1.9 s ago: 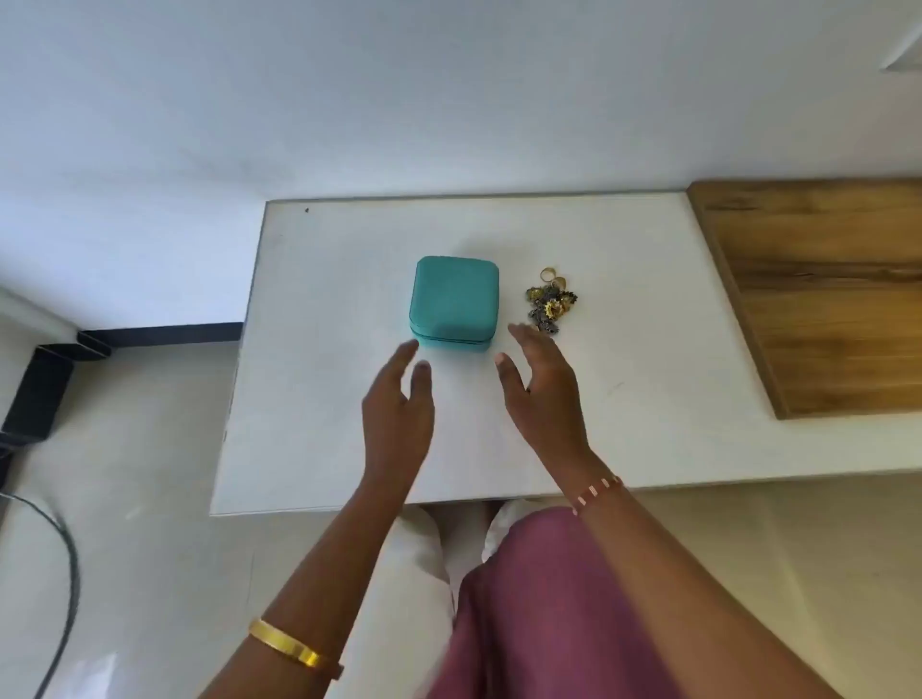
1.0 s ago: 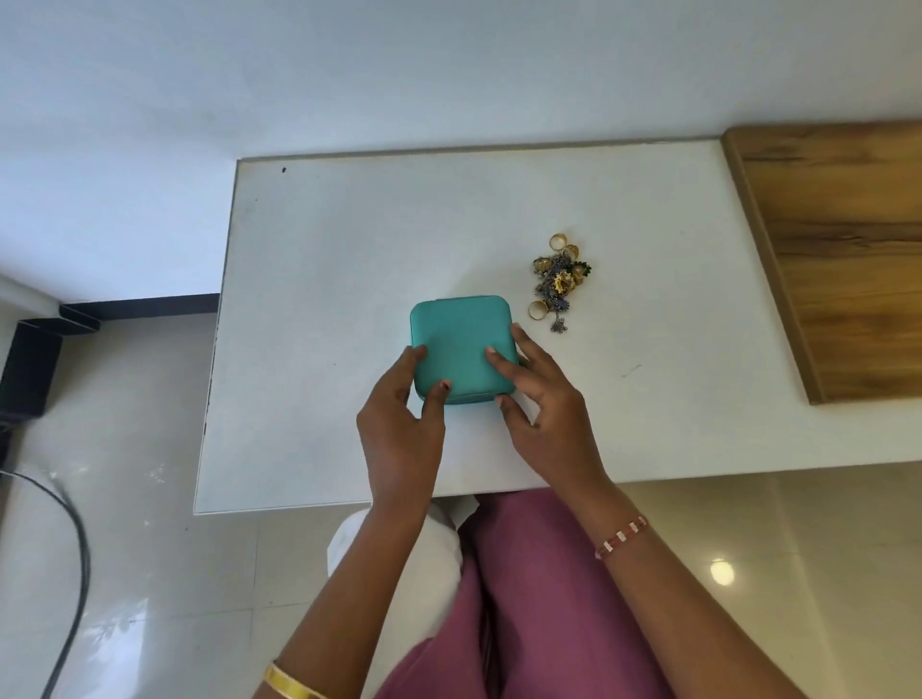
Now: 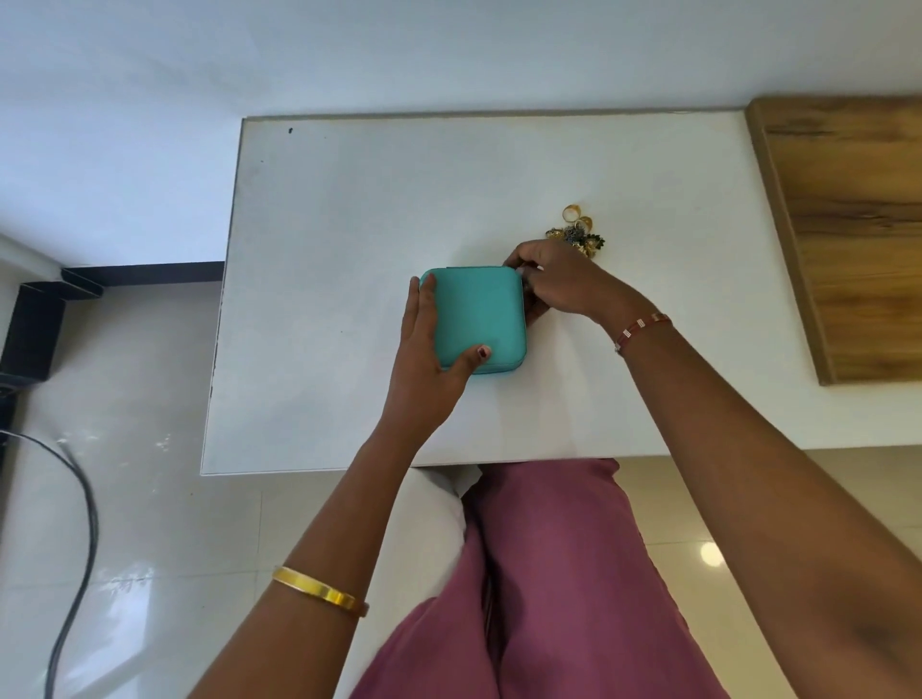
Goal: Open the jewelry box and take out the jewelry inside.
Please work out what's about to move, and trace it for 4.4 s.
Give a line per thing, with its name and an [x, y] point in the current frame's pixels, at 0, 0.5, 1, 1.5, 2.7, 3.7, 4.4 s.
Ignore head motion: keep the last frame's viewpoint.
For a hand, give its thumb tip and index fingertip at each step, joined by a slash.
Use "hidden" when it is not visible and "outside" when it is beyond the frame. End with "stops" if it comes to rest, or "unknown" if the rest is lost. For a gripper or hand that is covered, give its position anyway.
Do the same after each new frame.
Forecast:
teal jewelry box: [474, 320] [491, 326] [475, 327] [482, 337] [480, 331] [480, 329] [478, 299]
left hand: [480, 342]/[423, 271] [483, 349]/[434, 285] [477, 347]/[415, 311] [396, 380]/[404, 372] [409, 364]/[417, 365] [423, 362]/[420, 324] [431, 381]/[429, 342]
right hand: [529, 271]/[501, 279] [555, 349]/[542, 347] [535, 374]/[531, 383] [534, 355]/[539, 362] [498, 362]/[494, 323] [494, 374]/[500, 309] [514, 197]/[519, 233]

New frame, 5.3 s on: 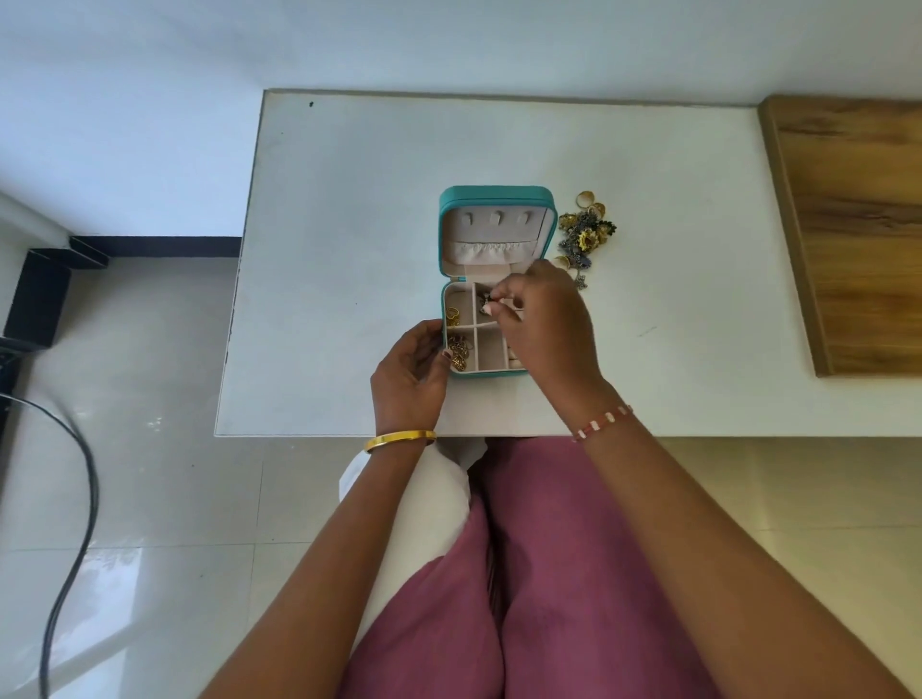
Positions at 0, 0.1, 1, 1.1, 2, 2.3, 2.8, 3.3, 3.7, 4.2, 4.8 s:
dark silver pendant necklace: [486, 303] [485, 302] [490, 300] [488, 299] [530, 297] [602, 299] [625, 348] [613, 355] [603, 360] stops
chunky gold link bracelet: [460, 350] [460, 350] [460, 350] [460, 350] [460, 350] [460, 350] [460, 350] [460, 350] [460, 350] [453, 355] [487, 332]
left hand: [446, 352]/[439, 319] [444, 351]/[440, 319] [446, 352]/[440, 321] [446, 352]/[440, 321] [455, 352]/[463, 317] [594, 337]/[608, 334] [620, 335]/[626, 331] [501, 353]/[522, 337] [427, 375]/[438, 350] [433, 374]/[438, 350] [484, 355]/[478, 323]
right hand: [493, 299]/[498, 289] [491, 289]/[496, 272] [522, 290]/[517, 290] [495, 300]/[493, 292] [556, 267]/[551, 262] [667, 258]/[669, 255] [631, 348]/[628, 340] [574, 329]/[561, 316] [463, 337]/[468, 328] [478, 329]/[473, 319] [510, 296]/[512, 306]

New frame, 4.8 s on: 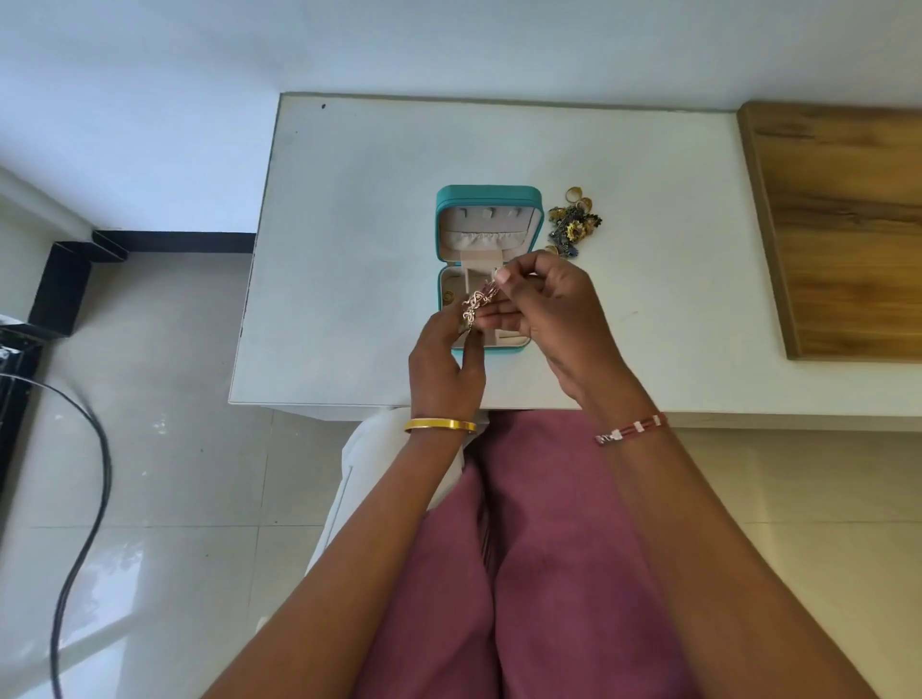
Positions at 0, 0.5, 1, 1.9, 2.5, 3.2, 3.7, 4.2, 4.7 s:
teal jewelry box: [487, 264] [487, 264] [487, 264] [486, 262] [483, 263] [483, 268] [480, 268] [479, 268] [469, 267]
chunky gold link bracelet: [477, 303] [592, 311] [562, 346] stops
gold heart pendant necklace: [448, 297] [448, 297] [448, 297] hidden hidden [544, 274] [597, 284] [550, 321] [546, 322]
left hand: [475, 327]/[471, 300] [560, 320]/[576, 325] [524, 347]/[537, 336] [442, 339]/[430, 319] [441, 342]/[429, 320] [440, 340]/[429, 321] [443, 339]/[430, 320] [443, 339]/[429, 319] [432, 339]/[423, 315]
right hand: [498, 272]/[499, 279] [609, 289]/[612, 293] [586, 324]/[574, 321] [452, 278]/[459, 272] [448, 302]/[454, 300] [559, 260]/[560, 262] [628, 271]/[634, 273] [575, 326]/[564, 303] [508, 329]/[511, 296]

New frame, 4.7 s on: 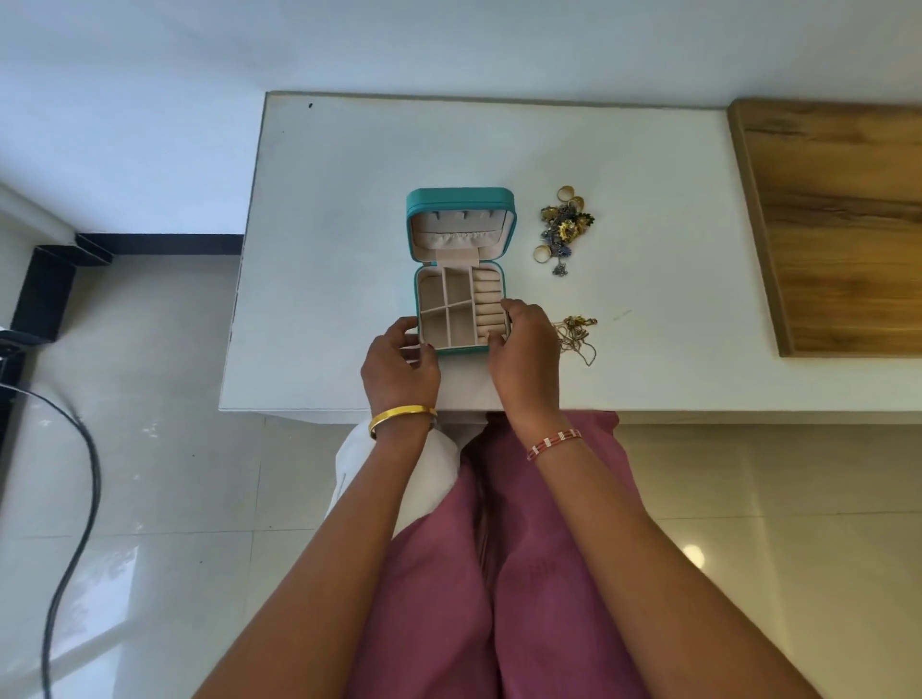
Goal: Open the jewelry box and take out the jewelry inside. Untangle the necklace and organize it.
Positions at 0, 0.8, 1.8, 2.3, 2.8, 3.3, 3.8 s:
teal jewelry box: [461, 268] [347, 262] [339, 259] stops
gold heart pendant necklace: [540, 322] [535, 324] [535, 301] [552, 256] [540, 373] [537, 405] [521, 363]
left hand: [425, 341]/[416, 317] [320, 332]/[300, 309] [498, 351]/[507, 325] [515, 283]/[529, 252] [509, 302]/[538, 289] [493, 348]/[524, 425] [367, 363]/[382, 425]
right hand: [502, 330]/[504, 297] [390, 325]/[397, 293] [536, 302]/[541, 305] [560, 261]/[550, 263] [574, 275]/[569, 288] [646, 292]/[636, 300] [729, 264]/[732, 286]

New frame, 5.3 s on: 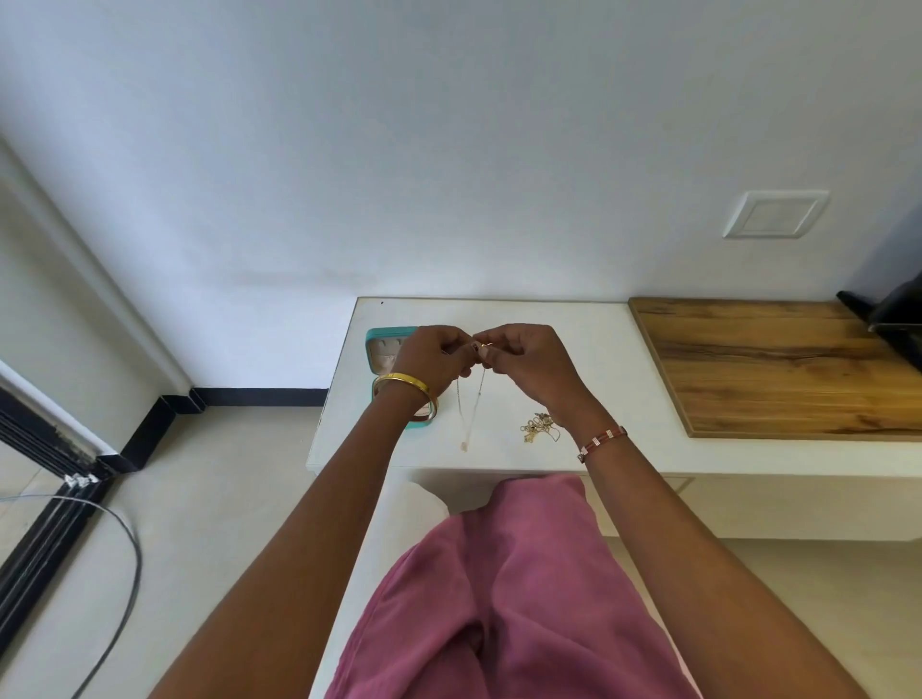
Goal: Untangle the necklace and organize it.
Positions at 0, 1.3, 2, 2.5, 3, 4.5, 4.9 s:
dark silver pendant necklace: [549, 425] [549, 425] [549, 425] [549, 425] [549, 423] [541, 368] [538, 341]
gold heart pendant necklace: [468, 404] [479, 363] stops
left hand: [471, 338]/[475, 348] [475, 329]/[477, 334] [470, 324]/[474, 325] [477, 341]/[485, 337] [518, 414]/[529, 412] [539, 350]/[548, 344] [525, 320]/[536, 324]
right hand: [480, 349]/[475, 339] [488, 334]/[485, 336] [483, 326]/[483, 328] [509, 338]/[502, 336] [558, 421]/[555, 415] [552, 320]/[546, 325] [560, 287]/[560, 290]

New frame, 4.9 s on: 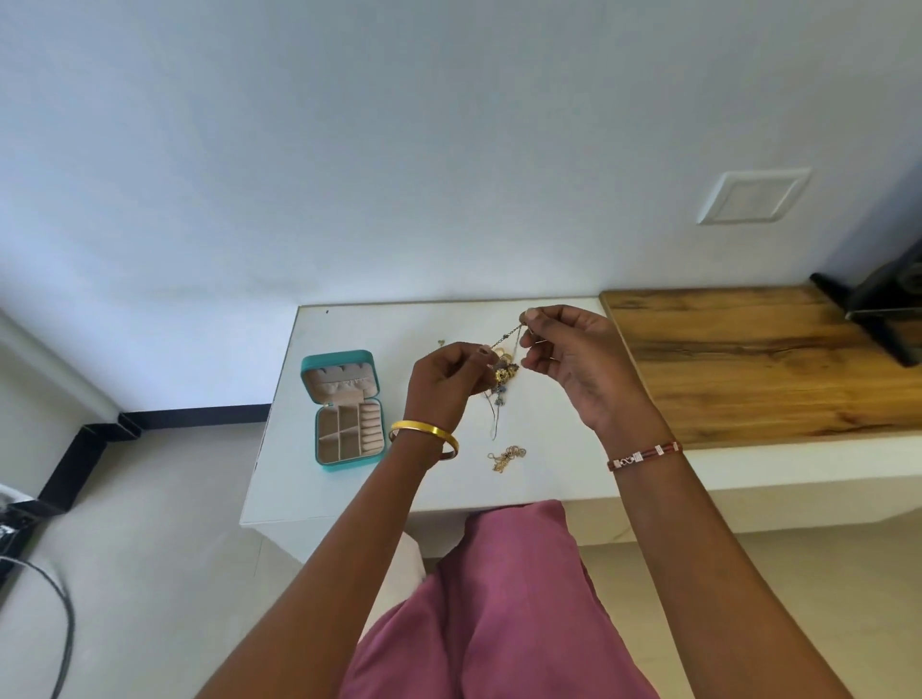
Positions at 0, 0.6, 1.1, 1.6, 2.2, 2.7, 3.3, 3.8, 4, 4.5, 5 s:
dark silver pendant necklace: [498, 380] [445, 423] [445, 426] [403, 444] [405, 444] [410, 399] [416, 387] [417, 390] [425, 399] stops
left hand: [482, 354]/[494, 360] [363, 378]/[367, 398] [416, 348]/[438, 366] [423, 371]/[437, 382] [399, 396]/[406, 405] [403, 346]/[405, 361] [406, 327]/[403, 333] [410, 340]/[415, 341] [422, 355]/[432, 354] [477, 445]/[491, 443] [485, 458]/[490, 452]
right hand: [521, 316]/[521, 322] [527, 385]/[508, 387] [500, 439]/[490, 436] [435, 395]/[423, 384] [443, 392]/[438, 394] [422, 354]/[424, 357] [430, 343]/[432, 349] [435, 341]/[434, 343] [451, 355]/[446, 355] [523, 443]/[515, 437] [521, 450]/[518, 449]

